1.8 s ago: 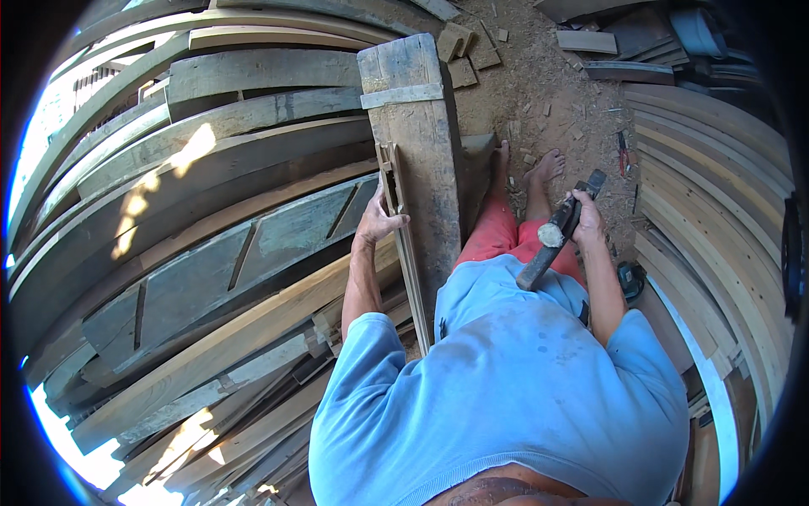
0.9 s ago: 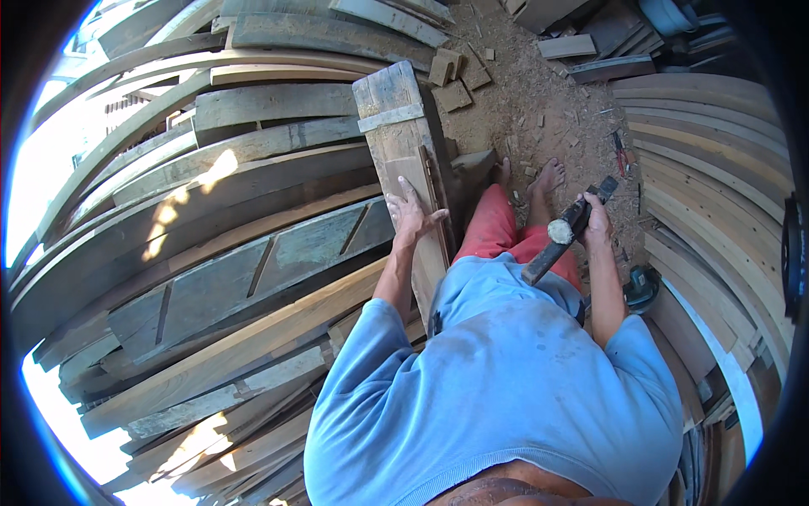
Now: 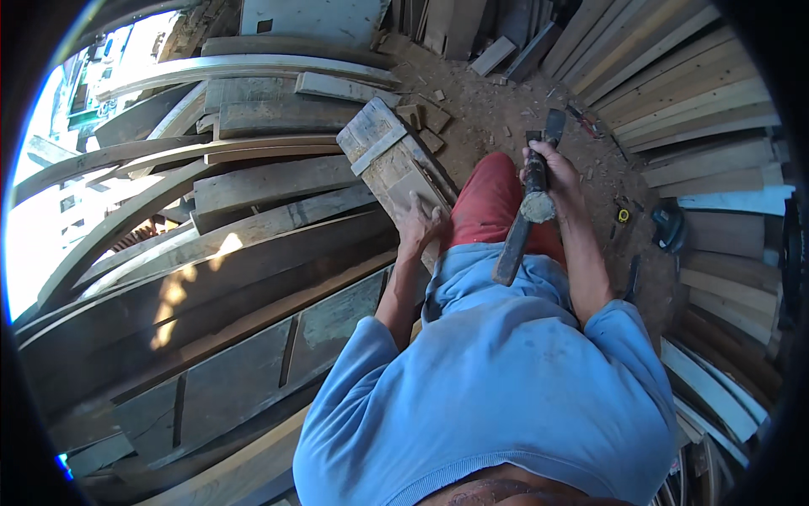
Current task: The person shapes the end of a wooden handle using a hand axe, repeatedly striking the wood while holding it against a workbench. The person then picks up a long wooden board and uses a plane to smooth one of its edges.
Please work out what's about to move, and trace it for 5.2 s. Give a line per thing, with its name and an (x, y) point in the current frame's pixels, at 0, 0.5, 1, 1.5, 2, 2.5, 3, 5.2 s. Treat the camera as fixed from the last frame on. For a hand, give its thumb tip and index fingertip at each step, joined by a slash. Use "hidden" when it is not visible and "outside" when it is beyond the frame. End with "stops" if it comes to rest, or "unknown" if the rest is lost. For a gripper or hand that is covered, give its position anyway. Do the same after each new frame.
wedge-headed hammer with dark handle: (552, 130) (498, 98) (545, 186) (537, 192) (541, 194) (494, 132) (407, 136) (453, 124)
chisel with mushroomed wooden handle: (536, 194) (419, 177) (394, 126) (396, 127) (401, 131) (409, 147) (409, 157) (392, 127)
left hand: (440, 210)/(406, 190) (458, 179)/(444, 166) (417, 118)/(399, 113) (421, 116)/(406, 115) (424, 122)/(414, 122) (428, 139)/(422, 129) (428, 151)/(427, 132) (425, 122)/(415, 109)
right hand: (531, 141)/(529, 144) (480, 138)/(480, 141) (494, 214)/(497, 209) (479, 226)/(484, 217) (479, 225)/(486, 219) (433, 161)/(442, 153) (440, 164)/(441, 149) (444, 169)/(449, 151)

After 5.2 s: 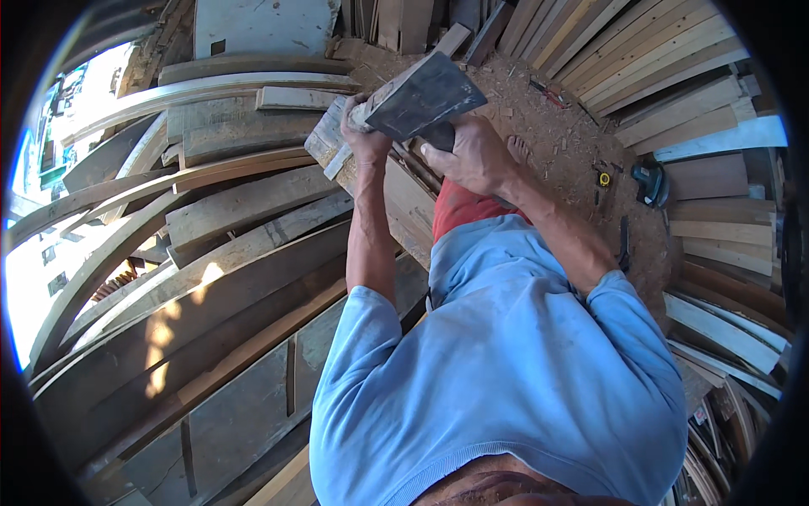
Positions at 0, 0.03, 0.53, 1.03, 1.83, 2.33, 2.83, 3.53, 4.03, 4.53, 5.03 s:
wedge-headed hammer with dark handle: (427, 99) (429, 97) (486, 64) (450, 76) (436, 121) (571, 79) (399, 138) (550, 83) (407, 153) (497, 138) (522, 145)
chisel with mushroomed wooden handle: (362, 118) (361, 119) (389, 132) (378, 128) (399, 160) (384, 129) (391, 156) (393, 137) (404, 172) (378, 129) (387, 123)
left hand: (395, 108)/(383, 96) (393, 108)/(381, 98) (409, 125)/(407, 115) (398, 118)/(394, 111) (426, 147)/(419, 130) (405, 119)/(403, 111) (416, 140)/(411, 126) (415, 130)/(413, 123) (428, 159)/(420, 140) (399, 112)/(393, 109) (409, 114)/(405, 106)
right hand: (426, 146)/(427, 128) (428, 146)/(428, 128) (446, 124)/(437, 98) (448, 134)/(451, 123) (444, 163)/(442, 144) (501, 125)/(495, 109) (436, 146)/(434, 132) (490, 138)/(485, 118) (453, 167)/(456, 155) (460, 169)/(454, 150) (480, 176)/(474, 160)

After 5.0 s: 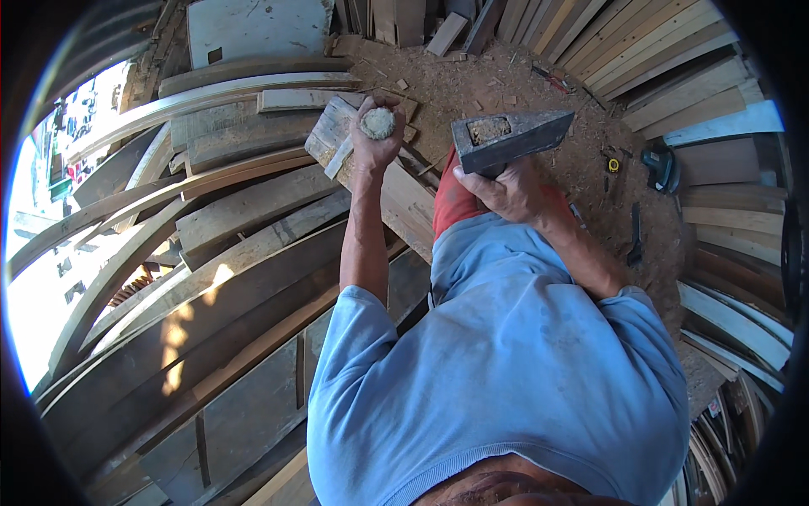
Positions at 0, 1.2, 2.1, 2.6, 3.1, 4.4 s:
wedge-headed hammer with dark handle: (508, 139) (405, 128) (586, 68) (468, 89) (547, 65) (516, 60)
chisel with mushroomed wooden handle: (378, 123) hidden (401, 132) (399, 134) (396, 132) (414, 131)
left hand: (399, 112)/(395, 105) (409, 137)/(401, 121) (425, 124)/(421, 118) (421, 127)/(417, 119) (420, 125)/(416, 120) (435, 126)/(432, 121)
right hand: (466, 174)/(459, 158) (432, 161)/(429, 141) (507, 117)/(511, 118) (468, 137)/(472, 124) (502, 119)/(499, 106) (485, 118)/(488, 110)

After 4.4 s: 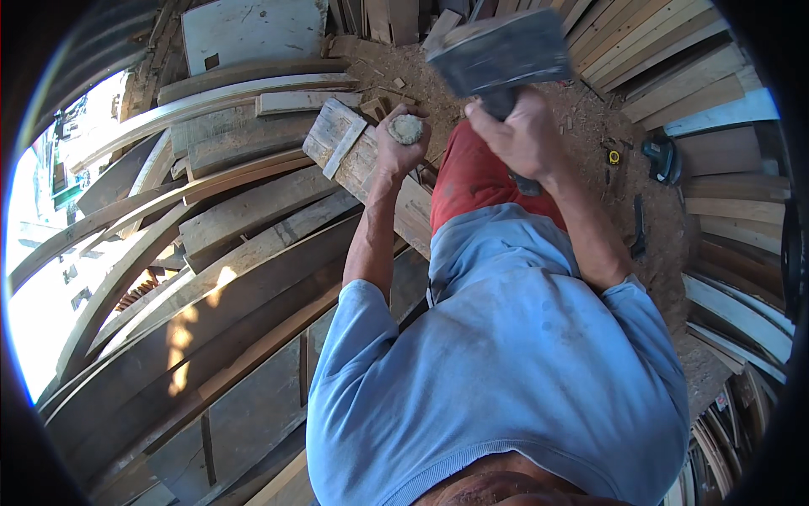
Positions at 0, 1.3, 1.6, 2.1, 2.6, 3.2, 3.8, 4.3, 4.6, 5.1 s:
wedge-headed hammer with dark handle: (499, 53) (514, 123) (510, 94) (382, 96) (398, 89) (505, 24) (451, 39) (391, 98) (393, 90) (480, 38)
chisel with mushroomed wooden handle: (406, 129) (361, 121) (361, 127) (363, 138) (344, 121) (365, 114) (378, 112) (372, 135) (355, 130) (368, 138)
left hand: (426, 124)/(423, 118) (383, 110)/(380, 104) (385, 117)/(381, 111) (387, 126)/(381, 109) (366, 105)/(357, 101) (387, 106)/(384, 101) (398, 107)/(396, 100) (397, 128)/(395, 116) (376, 118)/(369, 104) (386, 126)/(384, 121)
right hand: (471, 113)/(475, 105) (458, 155)/(462, 156) (442, 128)/(455, 138) (393, 129)/(389, 109) (401, 134)/(398, 116) (455, 80)/(459, 78) (420, 94)/(418, 83) (400, 126)/(403, 113) (404, 132)/(405, 118) (383, 96)/(380, 81)

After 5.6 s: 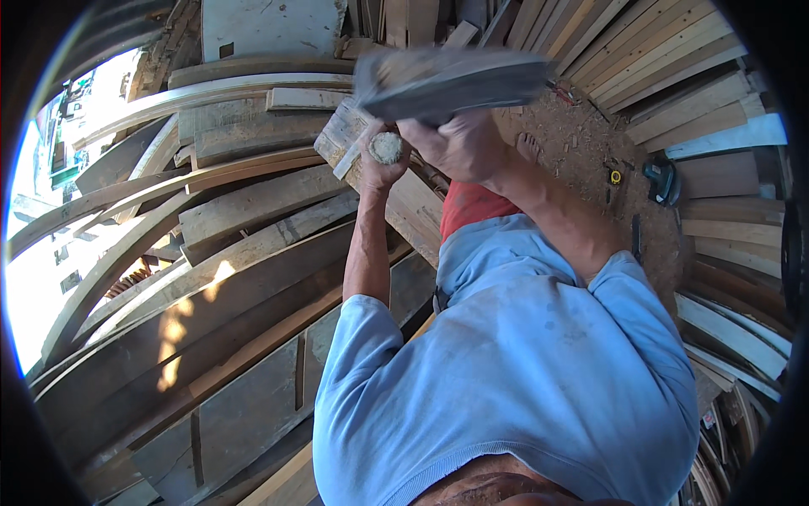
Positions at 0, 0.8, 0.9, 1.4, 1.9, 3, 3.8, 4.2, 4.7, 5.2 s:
wedge-headed hammer with dark handle: (449, 83) (572, 29) (609, 36) (449, 91) (525, 118) (391, 134) (386, 130) (442, 68) (590, 42) (467, 78)
chisel with mushroomed wooden handle: (387, 148) (385, 134) (391, 139) (380, 125) (381, 84) (381, 160) (380, 160) (363, 112) (387, 138) (391, 145)
left hand: (406, 140)/(403, 127) (407, 123)/(404, 120) (412, 128)/(408, 124) (405, 114)/(394, 104) (411, 71)/(406, 69) (406, 140)/(404, 126) (403, 145)/(399, 128) (387, 104)/(378, 95) (408, 127)/(403, 120) (412, 137)/(406, 123)
right hand: (409, 134)/(406, 110) (483, 70)/(486, 55) (473, 68)/(476, 56) (431, 142)/(427, 119) (483, 150)/(488, 145) (419, 136)/(421, 124) (426, 143)/(424, 127) (435, 130)/(437, 121) (452, 69)/(449, 52) (415, 120)/(412, 104)

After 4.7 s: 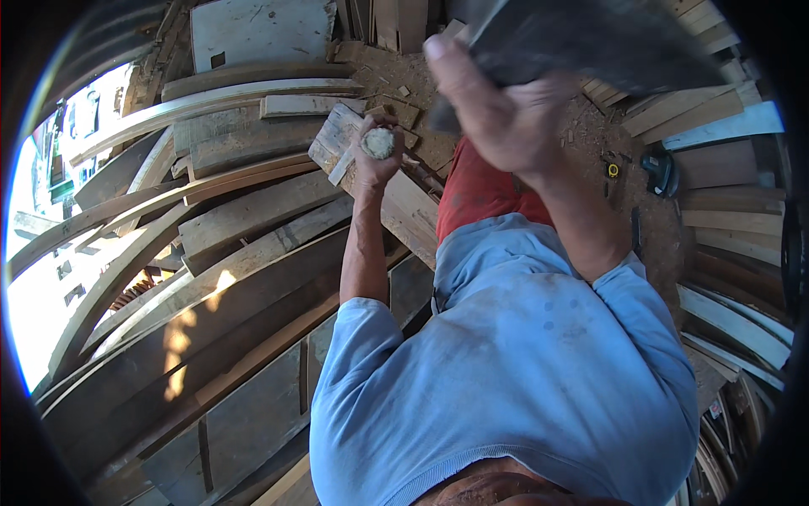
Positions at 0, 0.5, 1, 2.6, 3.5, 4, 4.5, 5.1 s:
wedge-headed hammer with dark handle: (575, 40) (452, 82) (388, 141) (503, 72) (398, 32) (639, 36) (401, 62) (529, 72)
chisel with mushroomed wooden handle: (378, 143) (383, 151) (380, 163) (374, 156) (361, 132) (377, 154) (368, 146) (332, 128)
left hand: (399, 131)/(394, 125) (403, 142)/(397, 128) (398, 146)/(396, 132) (395, 144)/(390, 135) (380, 114)/(373, 112) (395, 139)/(391, 132) (384, 129)/(377, 124) (346, 99)/(341, 105)
right hand: (433, 78)/(429, 60) (401, 128)/(398, 113) (422, 154)/(417, 135) (407, 117)/(414, 110) (393, 102)/(390, 78) (441, 50)/(454, 63) (407, 135)/(399, 108) (482, 111)/(483, 102)

